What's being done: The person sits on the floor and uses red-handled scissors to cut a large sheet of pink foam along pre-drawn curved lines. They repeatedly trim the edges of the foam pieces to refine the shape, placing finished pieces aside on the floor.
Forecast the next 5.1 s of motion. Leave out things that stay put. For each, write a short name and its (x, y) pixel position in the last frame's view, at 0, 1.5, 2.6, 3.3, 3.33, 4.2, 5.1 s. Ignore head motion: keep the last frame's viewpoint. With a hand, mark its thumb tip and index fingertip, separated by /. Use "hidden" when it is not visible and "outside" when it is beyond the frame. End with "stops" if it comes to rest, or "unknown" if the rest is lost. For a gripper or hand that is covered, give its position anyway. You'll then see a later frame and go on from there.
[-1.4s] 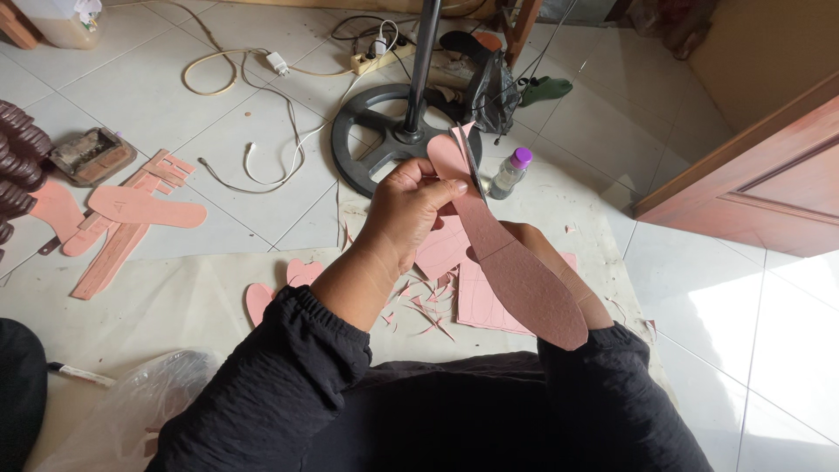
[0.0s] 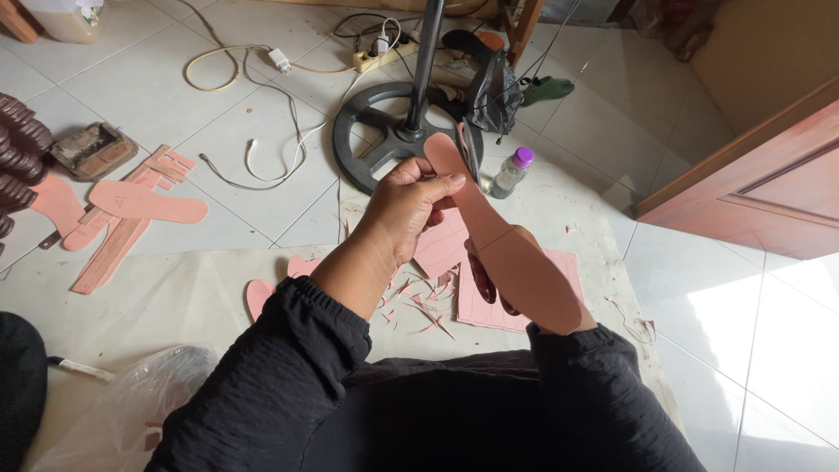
red-handled scissors: (477, 197) (523, 258) (571, 261) (602, 233) (603, 226) (622, 196) (520, 224)
pink foam insole cutout: (498, 243) (291, 321) (291, 321) (291, 321) (291, 321) hidden hidden
pink foam sheet with drawn outlines: (443, 244) (443, 244) (456, 204) (508, 189) (511, 180) (597, 63) (473, 37)
left hand: (457, 178)/(447, 175) (221, 296)/(205, 304) (436, 248)/(424, 259) (461, 226)/(464, 219) (464, 221)/(466, 211) (506, 212)/(516, 214) (496, 168)/(497, 176)
right hand: (482, 238)/(474, 258) (521, 274)/(545, 293) (552, 275)/(578, 293) (581, 247)/(585, 258) (581, 239)/(583, 249) (578, 205)/(567, 206) (500, 223)/(485, 241)

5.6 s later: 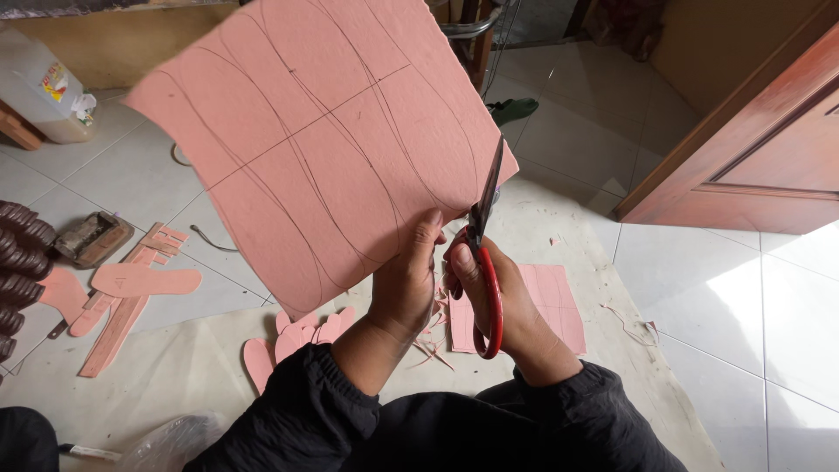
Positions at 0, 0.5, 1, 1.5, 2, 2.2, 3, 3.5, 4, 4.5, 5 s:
red-handled scissors: (477, 241) (479, 244) (480, 242) (480, 244) (480, 244) (483, 241) (485, 246) (492, 251) (492, 248) (494, 252) (499, 250)
pink foam sheet with drawn outlines: (330, 138) (344, 157) (322, 157) (314, 154) (318, 154) (322, 153) (326, 150) (351, 153) (347, 154) (357, 156) (358, 159)
left hand: (429, 217)/(447, 233) (434, 228)/(464, 253) (435, 225)/(465, 251) (430, 227)/(462, 247) (424, 227)/(448, 236) (429, 227)/(451, 237) (430, 226)/(453, 242) (441, 246)/(471, 256) (440, 246)/(464, 257) (439, 248)/(462, 264) (441, 249)/(474, 256)
right hand: (459, 248)/(447, 257) (463, 242)/(449, 267) (460, 242)/(453, 276) (458, 244)/(459, 285) (458, 245)/(469, 289) (462, 243)/(472, 288) (463, 247)/(474, 290) (484, 248)/(476, 293) (472, 245)/(477, 293) (473, 251)/(485, 296) (478, 245)/(480, 288)

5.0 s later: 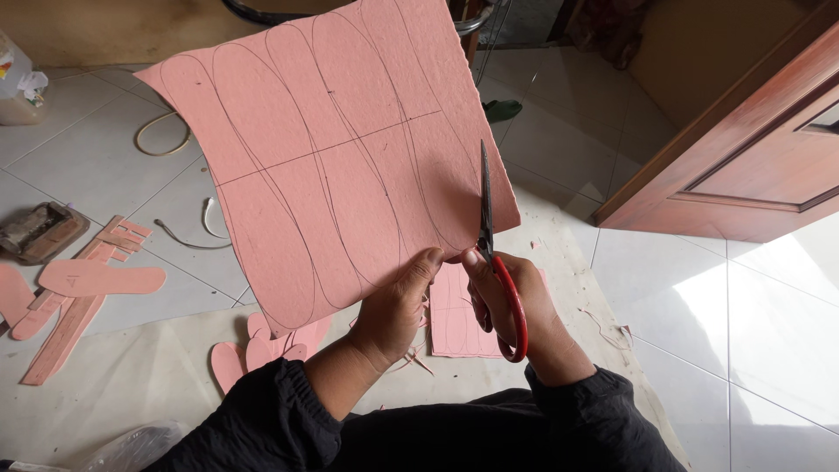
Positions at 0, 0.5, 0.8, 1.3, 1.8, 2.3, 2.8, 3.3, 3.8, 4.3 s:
red-handled scissors: (488, 252) (486, 248) (474, 250) (481, 254) (479, 248) (478, 245) (483, 245) (474, 246) (467, 246) (461, 252)
pink foam sheet with drawn outlines: (345, 153) (338, 151) (338, 148) (360, 133) (353, 135) (351, 137) (351, 137) (338, 139) (332, 142) (333, 170)
left hand: (430, 250)/(461, 258) (427, 249)/(452, 251) (411, 243)/(428, 263) (418, 251)/(439, 266) (417, 245)/(445, 264) (416, 247)/(442, 266) (420, 249)/(444, 265) (406, 255)/(429, 262) (404, 257)/(416, 279) (396, 266)/(410, 263)
right hand: (467, 246)/(466, 290) (461, 246)/(466, 287) (451, 256)/(466, 293) (469, 255)/(468, 294) (464, 246)/(475, 294) (465, 247)/(471, 292) (480, 244)/(473, 291) (484, 246)/(463, 292) (479, 242)/(454, 289) (464, 251)/(450, 293)

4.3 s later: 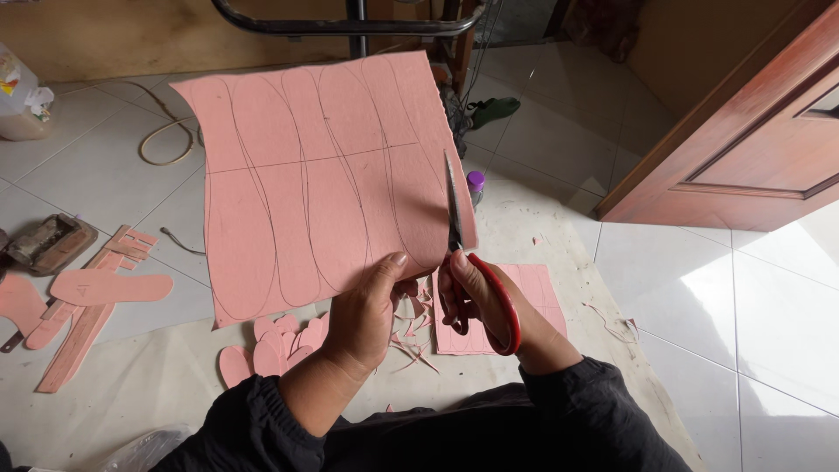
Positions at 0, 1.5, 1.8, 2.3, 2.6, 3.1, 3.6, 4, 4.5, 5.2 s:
red-handled scissors: (458, 250) (484, 243) (483, 242) (483, 241) (479, 244) (493, 239) (491, 239) (490, 237) (499, 235) (502, 233)
pink foam sheet with drawn outlines: (330, 173) (346, 167) (347, 165) (346, 165) (349, 158) (372, 158) (369, 159) (366, 159) (385, 161) (391, 176)
left hand: (395, 266)/(409, 263) (422, 275)/(433, 314) (420, 273)/(425, 319) (417, 273)/(421, 315) (414, 274)/(420, 315) (420, 276)/(410, 327) (421, 278)/(417, 324) (421, 276)/(415, 323) (425, 282)/(413, 332) (427, 290)/(414, 336)
right hand: (461, 249)/(449, 291) (474, 243)/(476, 290) (469, 244)/(479, 291) (465, 246)/(482, 287) (472, 241)/(480, 296) (484, 238)/(489, 292) (475, 239)/(491, 287) (473, 239)/(487, 288) (493, 231)/(486, 289) (499, 226)/(479, 278)

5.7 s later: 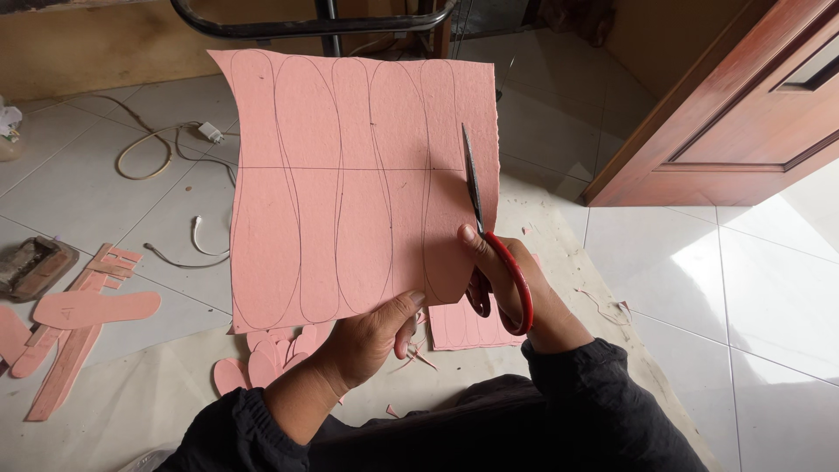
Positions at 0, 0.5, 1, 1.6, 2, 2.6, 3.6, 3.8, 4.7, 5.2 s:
red-handled scissors: (481, 231) (481, 231) (490, 225) (492, 224) (487, 224) (491, 218) (490, 216) (490, 217) (463, 275) (462, 310)
pink foam sheet with drawn outlines: (364, 181) (363, 177) (378, 184) (381, 189) (380, 188) (388, 192) (383, 200) (382, 201) (382, 276) (326, 321)
left hand: (413, 290)/(408, 340) (412, 289)/(407, 339) (423, 300)/(443, 326) (429, 299)/(443, 334) (423, 301)/(428, 343) (426, 307)/(419, 350) (429, 311)/(412, 364) (428, 313)/(406, 366) (331, 215)/(295, 191) (307, 216)/(287, 245)
right hand: (467, 224)/(473, 284) (463, 224)/(475, 285) (482, 218)/(465, 261) (478, 218)/(465, 269) (475, 218)/(462, 260) (481, 214)/(460, 258) (477, 210)/(464, 254) (475, 211)/(463, 251) (439, 288)/(469, 313) (464, 362)/(472, 337)

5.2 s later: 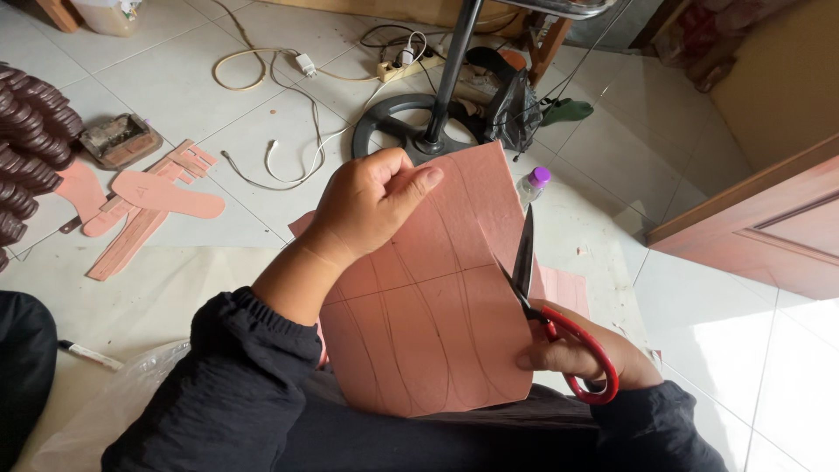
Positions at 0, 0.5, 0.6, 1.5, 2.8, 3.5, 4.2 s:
red-handled scissors: (532, 312) (546, 275) (543, 276) (549, 271) (543, 268) (529, 227) (544, 258)
pink foam sheet with drawn outlines: (419, 279) (457, 273) (453, 283) (453, 289) (449, 294) (461, 305) (462, 313)
left hand: (438, 175)/(403, 196) (492, 161)/(456, 177) (494, 175)/(456, 185) (498, 220)/(468, 176) (493, 218)/(460, 189) (493, 219)/(462, 196) (509, 236)/(477, 201)
right hand: (522, 362)/(532, 341) (518, 314)/(511, 297) (514, 307)/(505, 294) (525, 304)/(518, 292) (518, 301)/(510, 298) (524, 304)/(511, 300) (526, 309)/(524, 273)

